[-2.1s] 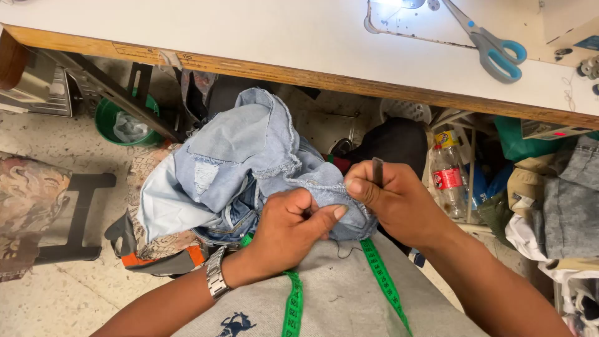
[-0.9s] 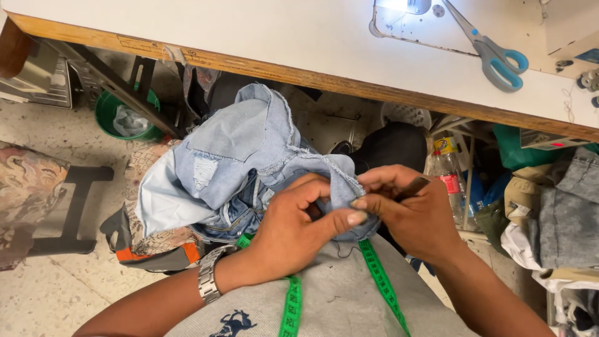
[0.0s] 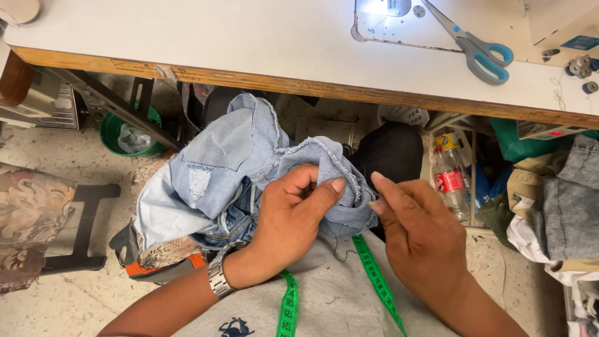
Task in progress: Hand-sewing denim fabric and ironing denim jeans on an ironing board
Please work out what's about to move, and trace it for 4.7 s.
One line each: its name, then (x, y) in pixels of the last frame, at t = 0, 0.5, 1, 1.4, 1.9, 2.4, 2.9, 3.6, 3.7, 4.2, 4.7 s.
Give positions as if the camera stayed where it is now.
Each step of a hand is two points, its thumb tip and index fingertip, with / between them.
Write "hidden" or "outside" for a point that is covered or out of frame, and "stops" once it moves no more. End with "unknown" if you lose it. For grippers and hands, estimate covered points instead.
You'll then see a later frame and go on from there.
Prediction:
small dark metal seam cutter: (372, 193) (357, 184) (356, 184) (352, 188) (372, 204) (371, 199) (370, 194) (365, 187) (370, 188) (377, 191) (385, 194)
left hand: (340, 182)/(316, 206) (343, 181)/(316, 208) (345, 187)/(323, 214) (343, 199)/(344, 206) (345, 204)/(348, 211) (342, 211)/(348, 213) (356, 213)/(342, 225) (343, 187)/(342, 205) (344, 188)/(343, 212) (335, 198)/(340, 203) (343, 196)/(340, 211)
right hand: (377, 202)/(378, 177) (369, 202)/(369, 184) (367, 201)/(366, 187) (370, 200)/(361, 188) (387, 226)/(383, 210) (383, 234)/(370, 210) (341, 204)/(349, 180) (349, 187)/(352, 198) (354, 188)/(359, 201) (343, 193)/(340, 192) (425, 229)/(399, 192)

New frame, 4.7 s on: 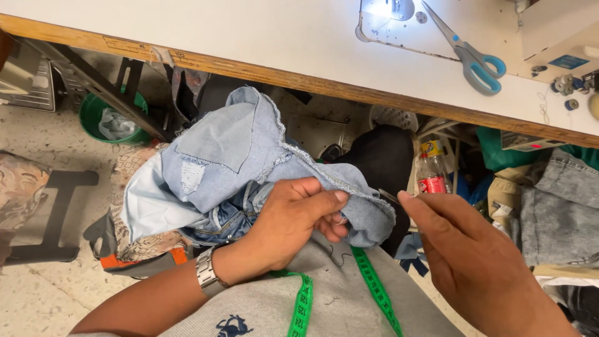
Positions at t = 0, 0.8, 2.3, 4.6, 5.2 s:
light blue denim jeans: (243, 170) (238, 169) (242, 168) (356, 173) (293, 138)
small dark metal seam cutter: (388, 197) (357, 183) (353, 204) hidden (392, 154)
left hand: (346, 197)/(341, 211) (347, 199)/(337, 218) (332, 212)/(329, 219) (340, 192)/(329, 181) (383, 165)/(375, 169)
right hand: (425, 233)/(403, 196) (389, 203)/(370, 184) (374, 227)/(369, 218) (393, 193)/(392, 176) (405, 171)/(401, 160)

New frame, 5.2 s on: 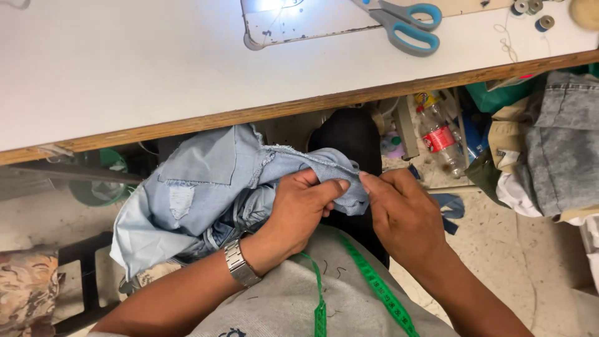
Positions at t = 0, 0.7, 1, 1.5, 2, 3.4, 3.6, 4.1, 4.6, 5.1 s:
small dark metal seam cutter: (351, 172) (347, 181) (359, 197) (354, 194) (348, 190) hidden hidden hidden (326, 199) (324, 203)
left hand: (346, 184)/(340, 191) (345, 200)/(341, 203) (341, 204)/(328, 219) (342, 209)/(338, 213) (322, 189)/(331, 196) (322, 208)/(316, 218) (316, 213)/(311, 224) (329, 213)/(326, 226) (325, 214)/(326, 221) (318, 225)/(314, 239)
right hand: (371, 187)/(362, 177) (372, 197)/(359, 192) (388, 218)/(378, 197) (338, 178)/(335, 185) (342, 191)/(338, 177) (349, 217)/(339, 198) (358, 232)/(351, 218) (343, 219)/(334, 209) (342, 212)/(335, 205) (373, 240)/(365, 225)

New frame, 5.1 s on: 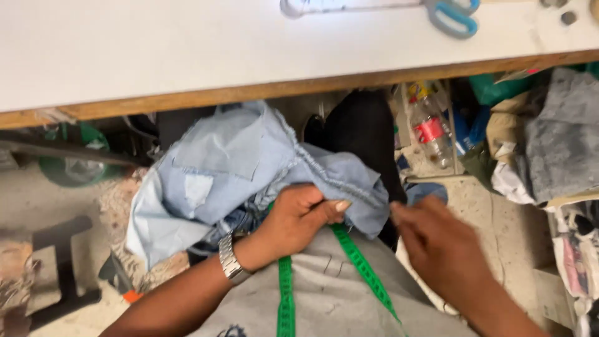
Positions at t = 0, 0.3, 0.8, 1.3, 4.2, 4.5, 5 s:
light blue denim jeans: (251, 178) (252, 177) (252, 178) (249, 182) (473, 284) outside outside
small dark metal seam cutter: (352, 182) (350, 185) (347, 178) (374, 207) hidden hidden hidden
gray acid-wash jeans: (566, 140) (566, 140) (566, 140) (566, 140) outside outside outside
left hand: (347, 205)/(340, 219) (338, 185)/(335, 203) (338, 188)/(338, 204) (328, 200)/(332, 212) (544, 259)/(541, 251) outside outside
right hand: (400, 220)/(392, 206) (371, 203)/(364, 190) (367, 193)/(358, 183) (402, 224)/(389, 204) outside outside outside

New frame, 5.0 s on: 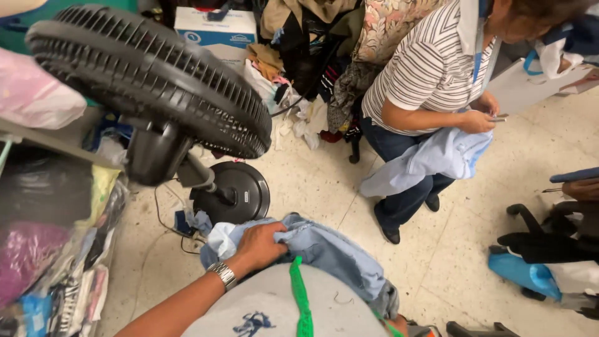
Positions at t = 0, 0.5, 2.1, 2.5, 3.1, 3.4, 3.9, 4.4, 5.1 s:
light blue denim jeans: (304, 251) (325, 187) outside outside stops
gray acid-wash jeans: (386, 301) (400, 201) hidden outside outside outside outside outside outside
left hand: (284, 247)/(287, 230) (306, 180)/(305, 174) outside outside outside outside outside outside outside
right hand: (380, 316)/(384, 321) (402, 225)/(405, 230) unknown

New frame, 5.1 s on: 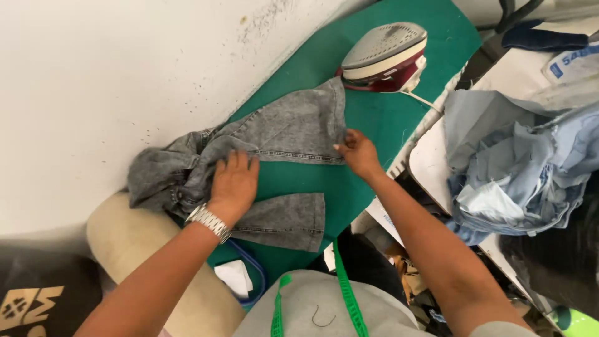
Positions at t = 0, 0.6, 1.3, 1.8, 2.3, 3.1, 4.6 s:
gray acid-wash jeans: (239, 164) (244, 147) (241, 153) (242, 157) (222, 170) (221, 183) (222, 175)
maroon and white clothes iron: (384, 61) (384, 61) (383, 57) (401, 56) (355, 130) (350, 164) (349, 152)
left hand: (250, 171)/(251, 159) (242, 158)/(236, 141) outside/(374, 10) (295, 104)/(295, 87) (315, 155)/(311, 148) (320, 181)/(302, 173) (338, 201)/(312, 189)
right hand: (335, 146)/(346, 130) (335, 155)/(343, 140) (377, 86)/(386, 76) (394, 92)/(395, 68) (342, 134)/(340, 115) (339, 169)/(336, 148) (337, 176)/(334, 153)

